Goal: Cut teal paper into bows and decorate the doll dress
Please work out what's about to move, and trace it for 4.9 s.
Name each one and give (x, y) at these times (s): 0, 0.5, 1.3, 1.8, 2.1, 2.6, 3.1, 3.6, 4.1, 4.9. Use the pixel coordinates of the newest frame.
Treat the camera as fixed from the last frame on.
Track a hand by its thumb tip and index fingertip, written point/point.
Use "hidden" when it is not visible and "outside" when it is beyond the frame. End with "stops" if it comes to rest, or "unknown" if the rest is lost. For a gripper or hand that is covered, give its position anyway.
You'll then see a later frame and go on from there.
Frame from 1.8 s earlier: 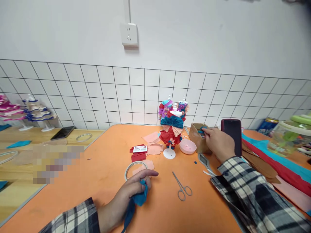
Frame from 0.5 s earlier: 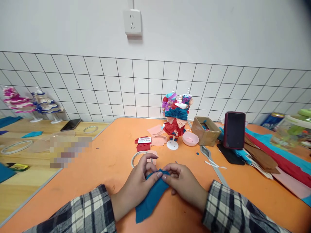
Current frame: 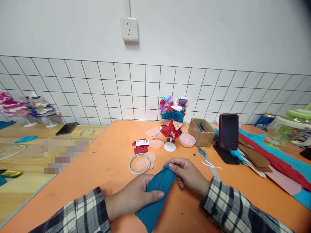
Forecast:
teal crepe paper: (157, 196) (152, 165) (146, 159) (147, 159) (146, 158) (149, 161) stops
small metal scissors: hidden (179, 172) (174, 171) (168, 185) (167, 193) (166, 193) stops
left hand: (167, 198)/(169, 199) (156, 174)/(155, 165) (153, 166)/(151, 159) (153, 166)/(150, 159) (154, 166)/(149, 160) (158, 174)/(151, 165) (159, 176)/(153, 165) (159, 174)/(154, 163) (159, 174)/(155, 163) (160, 177)/(155, 167)
right hand: (167, 164)/(164, 168) (181, 172)/(182, 174) (184, 174)/(181, 176) (166, 194)/(164, 188) (164, 206)/(164, 200) (162, 207)/(163, 201) (162, 209)/(164, 203) (160, 208)/(164, 202) (160, 208)/(163, 202) (160, 205)/(163, 203)

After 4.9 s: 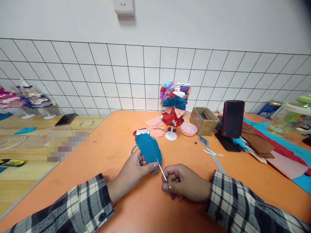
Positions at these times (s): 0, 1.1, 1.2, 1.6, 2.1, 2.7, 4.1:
teal crepe paper: (149, 149) (153, 155) (153, 155) (152, 155) (153, 154) (151, 153) (153, 158)
left hand: (161, 164)/(155, 155) (160, 164)/(155, 157) (160, 164)/(156, 157) (161, 166)/(156, 159) (163, 168)/(157, 160) (159, 163)/(153, 157) (162, 171)/(158, 163)

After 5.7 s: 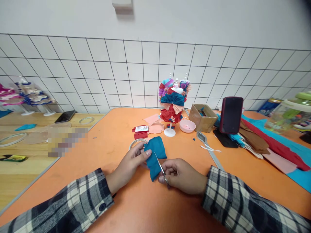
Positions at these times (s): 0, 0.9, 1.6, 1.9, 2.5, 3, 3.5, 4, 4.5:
teal crepe paper: (155, 156) (156, 160) (156, 161) (156, 168) (155, 170) (157, 169) (158, 170) (157, 174) (159, 178)
left hand: (153, 152)/(154, 150) (158, 160)/(158, 161) (158, 157)/(156, 165) (157, 157)/(157, 164) (158, 161)/(159, 168) (157, 157)/(158, 165) (159, 160)/(159, 170) (159, 163)/(158, 173) (161, 169)/(158, 180)
right hand: (157, 181)/(160, 182) (156, 183)/(157, 183) (156, 188)/(162, 183) (156, 189)/(163, 183) (156, 188)/(163, 183) (156, 189)/(162, 184) (155, 185)/(161, 183) stops

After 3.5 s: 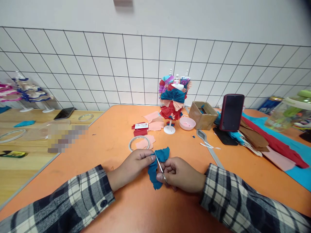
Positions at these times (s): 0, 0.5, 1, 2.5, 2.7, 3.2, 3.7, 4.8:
teal crepe paper: (157, 167) (156, 171) (158, 175) (166, 168) (168, 161) hidden hidden (157, 169)
teal paper strip: hidden hidden hidden (144, 156) (152, 177) (150, 171) (145, 163) (145, 146)
small metal scissors: (162, 170) (162, 170) (162, 170) (169, 146) stops
left hand: (158, 157)/(158, 167) (158, 160)/(158, 170) (160, 165)/(157, 176) (144, 150)/(147, 147) (150, 158)/(153, 153) (138, 156)/(140, 152) (136, 153)/(138, 155) (163, 154)/(166, 140)
right hand: (154, 181)/(160, 179) (155, 181)/(161, 181) (156, 182)/(162, 182) (166, 164)/(166, 162) (170, 156)/(165, 150) (150, 175)/(148, 167) (149, 164)/(145, 154) (167, 164)/(167, 162)

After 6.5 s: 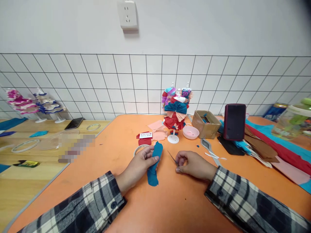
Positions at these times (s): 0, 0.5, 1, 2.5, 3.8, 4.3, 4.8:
teal crepe paper: (154, 164) (160, 164) (157, 172) (162, 171) (156, 172) (156, 174) (150, 174)
small metal scissors: (175, 162) (176, 177) (177, 179) (177, 182) (184, 158) (183, 162) (183, 162)
left hand: (162, 157)/(160, 150) (166, 167)/(167, 156) (166, 169)/(166, 149) (169, 171)/(162, 179) (163, 161)/(164, 168) (164, 165)/(164, 173) (159, 158)/(158, 147)
right hand: (177, 170)/(176, 166) (175, 192)/(175, 184) (175, 192)/(176, 186) (181, 187)/(171, 189) (183, 165)/(186, 160) (172, 165)/(171, 156) (172, 171)/(166, 163)

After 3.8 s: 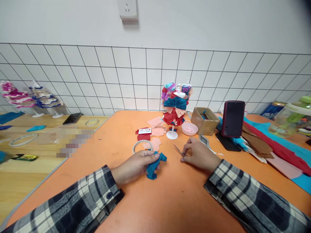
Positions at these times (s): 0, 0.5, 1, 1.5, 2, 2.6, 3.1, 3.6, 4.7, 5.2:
teal crepe paper: (155, 165) (154, 167) (148, 167) (148, 164) (147, 161) (147, 161) (150, 158) (145, 150) stops
small teal paper strip: hidden hidden (173, 179) (169, 162) (162, 155) (165, 151) (174, 165) (179, 153) (170, 161) (170, 161)
left hand: (161, 155)/(162, 162) (162, 159)/(162, 167) (158, 152)/(157, 142) (154, 149)/(152, 139) (144, 156)/(145, 156) (141, 160)/(144, 162) (152, 177)/(159, 167) (161, 181)/(169, 173) (169, 158)/(172, 159) (170, 160)/(172, 160)
right hand: (181, 160)/(184, 155) (170, 159)/(169, 151) (170, 165)/(164, 158) (153, 153)/(155, 153) (155, 160)/(155, 160) (157, 151)/(159, 157) (165, 158)/(166, 151) (203, 138)/(203, 140) (212, 147)/(217, 152) (210, 147)/(213, 151)

